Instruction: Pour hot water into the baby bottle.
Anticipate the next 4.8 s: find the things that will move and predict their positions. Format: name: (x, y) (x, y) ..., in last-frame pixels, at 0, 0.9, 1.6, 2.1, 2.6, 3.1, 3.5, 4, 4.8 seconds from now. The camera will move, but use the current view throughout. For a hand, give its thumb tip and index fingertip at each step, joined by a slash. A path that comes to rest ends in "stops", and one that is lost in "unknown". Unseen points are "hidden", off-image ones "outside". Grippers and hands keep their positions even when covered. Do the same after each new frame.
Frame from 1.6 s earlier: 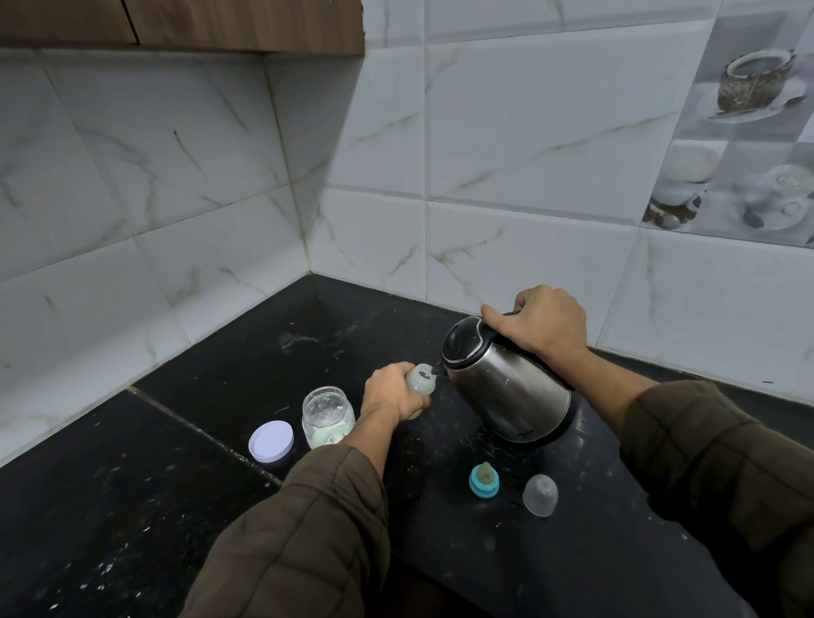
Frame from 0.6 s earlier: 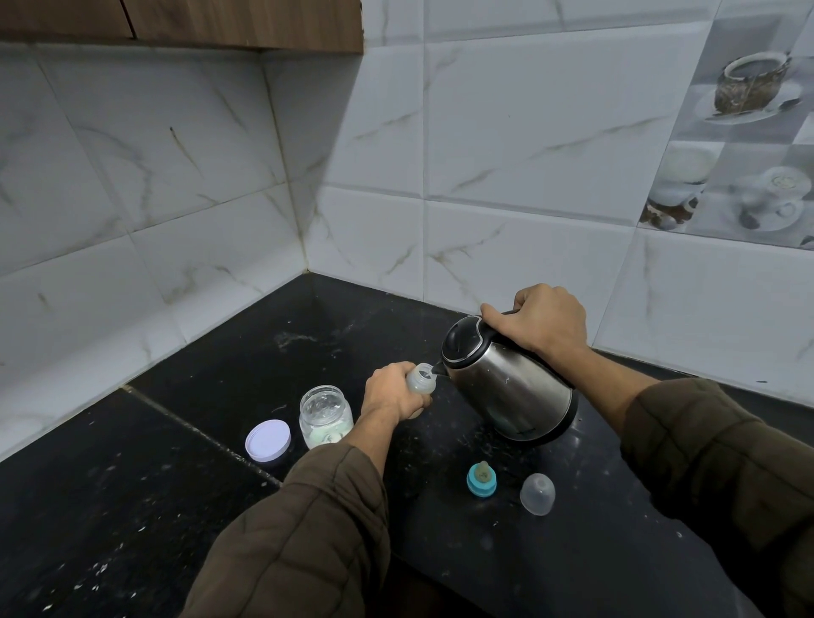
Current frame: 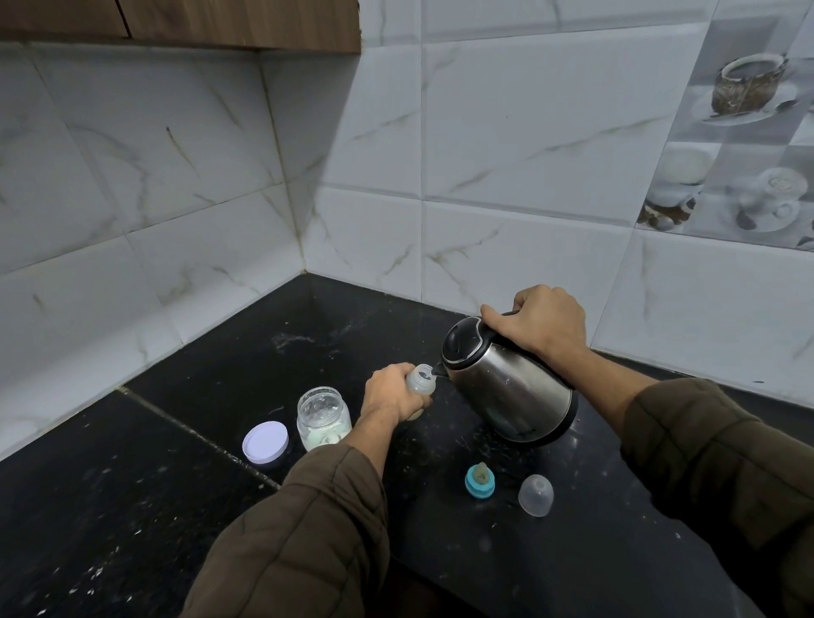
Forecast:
steel electric kettle: (511, 384) (512, 382) (512, 382) (513, 382) (513, 382) (513, 382) (515, 382) (514, 382) (532, 383)
translucent baby bottle: (418, 386) (421, 386) (423, 386) (422, 387) (423, 388) (423, 388) (424, 388) (427, 389) (459, 381)
left hand: (429, 402)/(420, 376) (432, 402)/(423, 376) (433, 401)/(423, 377) (433, 403)/(423, 378) (434, 404)/(423, 378) (434, 405)/(424, 380) (435, 405)/(425, 378) (441, 399)/(428, 376) (475, 392)/(458, 367)
right hand: (487, 308)/(527, 327) (489, 310)/(531, 327) (489, 308)/(532, 325) (489, 310)/(531, 328) (488, 312)/(533, 328) (488, 313)/(531, 330) (489, 313)/(532, 329) (500, 308)/(540, 329) (571, 327)/(596, 350)

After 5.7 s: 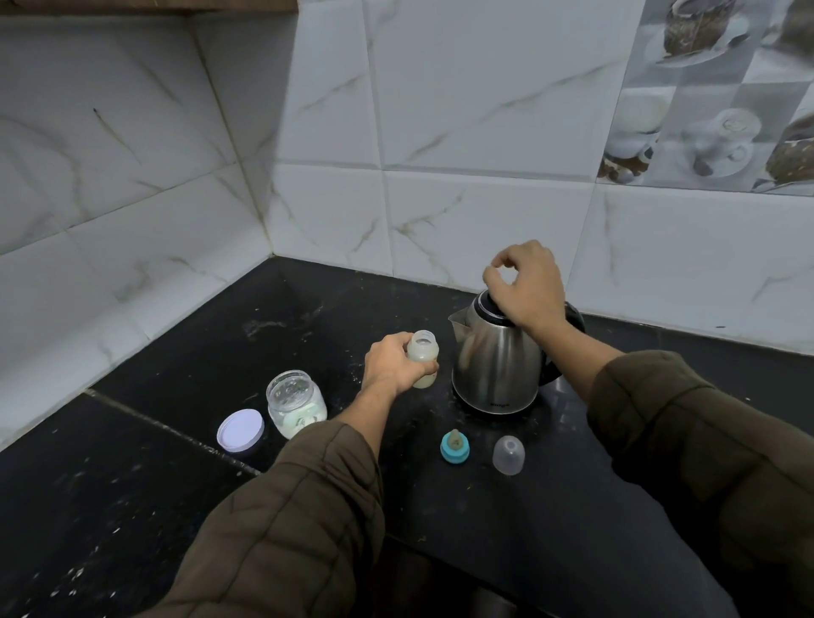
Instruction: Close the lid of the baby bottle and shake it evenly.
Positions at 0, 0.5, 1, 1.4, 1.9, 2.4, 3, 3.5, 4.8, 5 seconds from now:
translucent baby bottle: (422, 357) (387, 386) (394, 401) (393, 405) (392, 412) stops
teal bottle ring with nipple: (454, 446) (454, 446) (451, 449) (415, 382) (387, 382) (385, 387) stops
left hand: (435, 367)/(418, 345) (402, 394)/(385, 375) (409, 409)/(394, 389) (407, 414)/(394, 391) (401, 412)/(391, 404) stops
right hand: (485, 274)/(487, 277) (442, 421)/(435, 410) (463, 456)/(443, 434) (413, 396)/(413, 373) (388, 395)/(385, 374) (384, 396)/(387, 380) (376, 397)/(384, 370) (378, 403)/(389, 375) (385, 403)/(385, 374) (384, 400)/(388, 375)

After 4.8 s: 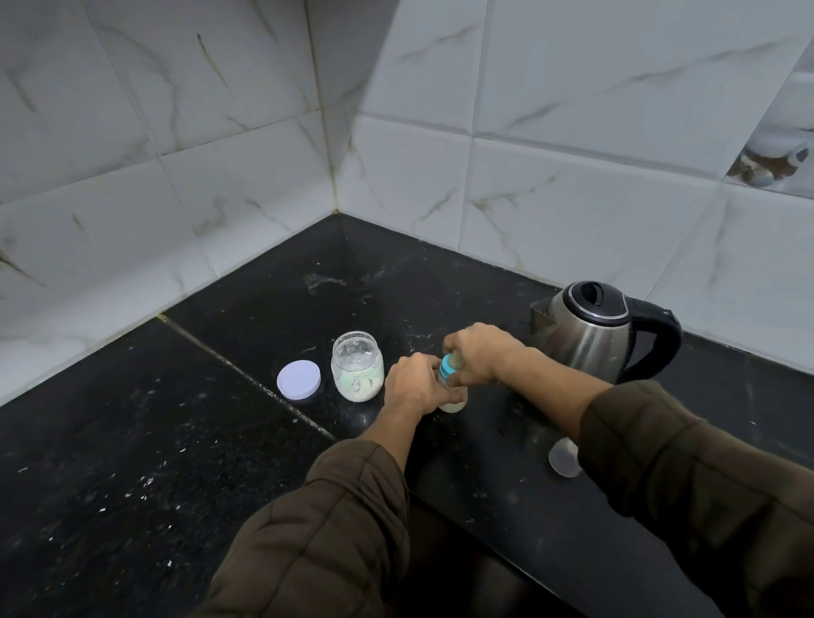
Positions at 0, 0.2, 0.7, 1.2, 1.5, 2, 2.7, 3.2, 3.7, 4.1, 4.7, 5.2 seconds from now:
translucent baby bottle: (453, 394) (455, 396) (455, 397) (453, 390) (453, 389) (453, 390) (454, 396) (455, 396) (454, 392) (460, 347) (468, 262) (461, 241)
teal bottle ring with nipple: (450, 364) (449, 366) (449, 364) (456, 366) (457, 366) (456, 366) (455, 377) (453, 376) (455, 366) (460, 314) (492, 225) (492, 203)
clear dome bottle cap: (565, 457) (565, 457) (565, 457) (565, 457) (565, 463) (521, 395) (455, 359) (454, 361) (456, 350) (458, 295) (506, 206) (509, 187)
left hand: (464, 396)/(447, 382) (464, 396)/(448, 384) (464, 396)/(447, 387) (467, 397)/(447, 373) (467, 395)/(448, 369) (476, 397)/(451, 360) (473, 394)/(453, 374) (474, 396)/(453, 379) (465, 384)/(452, 374) (476, 331)/(452, 332) (389, 262)/(404, 280) (397, 271)/(404, 294)
right hand: (449, 380)/(451, 351) (449, 377)/(453, 353) (440, 377)/(463, 354) (540, 421)/(548, 402) (556, 454)/(569, 434) (523, 390)/(524, 381) (448, 368)/(455, 350) (450, 373)/(453, 351) (454, 380)/(455, 316) (447, 347)/(473, 265) (461, 235)/(515, 192) (457, 222)/(497, 183)

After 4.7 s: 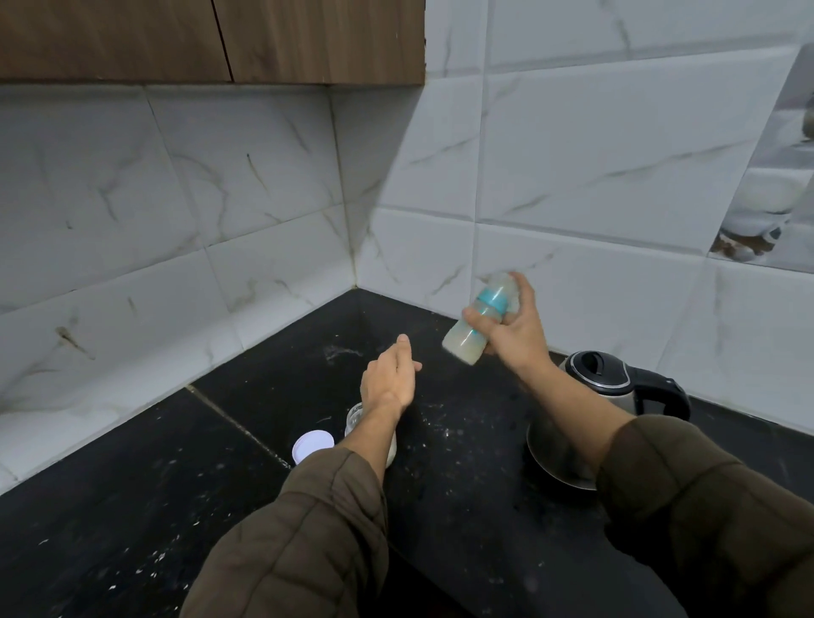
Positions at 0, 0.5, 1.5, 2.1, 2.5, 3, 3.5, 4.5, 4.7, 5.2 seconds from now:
translucent baby bottle: (471, 335) (463, 316) (464, 301) (445, 329) (461, 307) (448, 326) (449, 334) (448, 333) (496, 265) (489, 283)
teal bottle ring with nipple: (491, 302) (489, 284) (492, 263) (455, 282) (485, 268) (463, 278) (459, 287) (460, 284) (542, 244) (535, 260)
clear dome bottle cap: (501, 285) (503, 270) (507, 251) (462, 262) (500, 254) (473, 259) (467, 270) (469, 262) (569, 237) (559, 250)
left hand: (399, 336)/(414, 352) (407, 343)/(415, 364) (418, 343)/(422, 358) stops
right hand: (463, 311)/(510, 273) (458, 300)/(493, 265) (463, 281)/(493, 248) (445, 301)/(465, 258) (464, 285)/(487, 256) (453, 296)/(465, 258) (457, 296)/(461, 269) (450, 300)/(481, 239) (500, 248)/(553, 226) (498, 264)/(558, 242)

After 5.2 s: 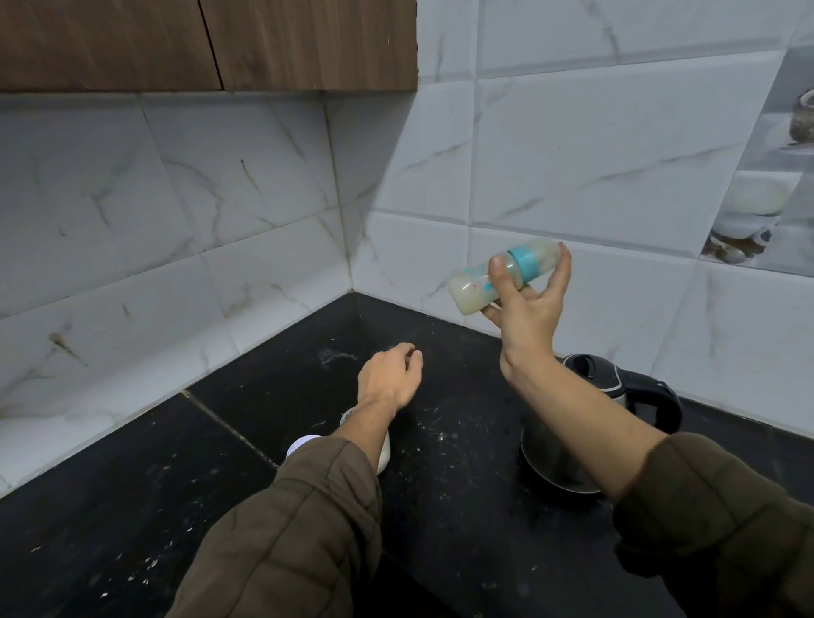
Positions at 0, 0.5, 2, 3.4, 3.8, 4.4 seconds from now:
translucent baby bottle: (480, 287) (478, 282) (437, 352) (430, 407) (435, 399) (443, 374)
teal bottle ring with nipple: (524, 264) (522, 262) (458, 315) (440, 361) hidden hidden
clear dome bottle cap: (544, 255) (543, 254) (469, 299) (443, 347) (442, 361) hidden
left hand: (416, 348)/(413, 346) (417, 345)/(413, 343) (418, 370)/(413, 370) (412, 394)/(406, 389) (406, 391)/(402, 383) (402, 385)/(399, 374)
right hand: (487, 268)/(547, 246) (479, 268)/(534, 243) (435, 326)/(471, 289) (430, 368)/(432, 356) (437, 360)/(427, 373) (449, 344)/(442, 357)

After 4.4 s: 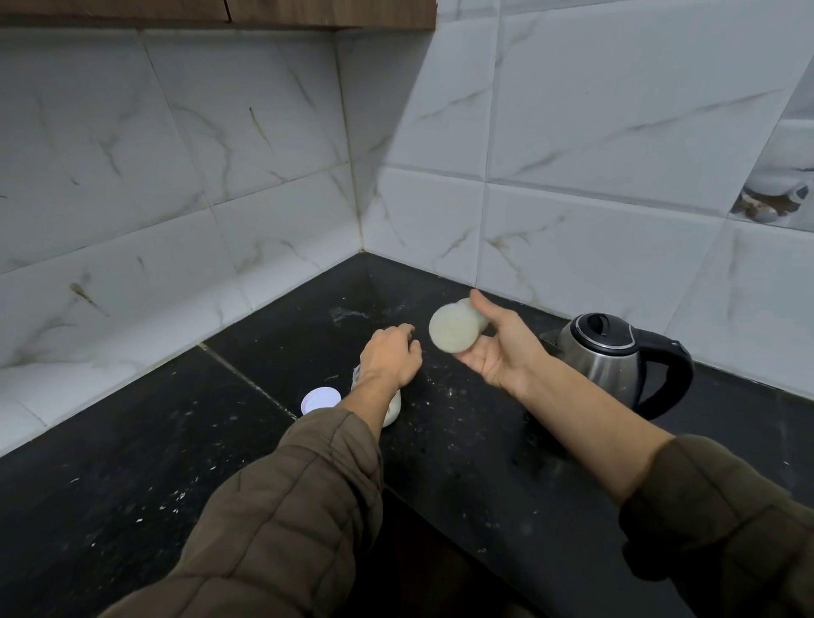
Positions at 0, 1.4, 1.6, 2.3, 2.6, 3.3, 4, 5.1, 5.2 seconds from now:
translucent baby bottle: (455, 327) (477, 290) (456, 314) (464, 318) (482, 302) (441, 349) (463, 321) (461, 316) (456, 321)
teal bottle ring with nipple: hidden (524, 272) (488, 278) (502, 291) (525, 287) (458, 307) hidden hidden hidden
clear dome bottle cap: hidden (540, 270) (502, 261) (520, 281) (547, 283) (466, 290) hidden hidden hidden
right hand: (463, 298)/(455, 312) (499, 263)/(531, 259) (466, 285)/(512, 252) (472, 297)/(516, 271) (499, 280)/(548, 273) (447, 311)/(473, 280) (467, 294)/(454, 316) (466, 294)/(459, 314) (460, 295)/(453, 316)

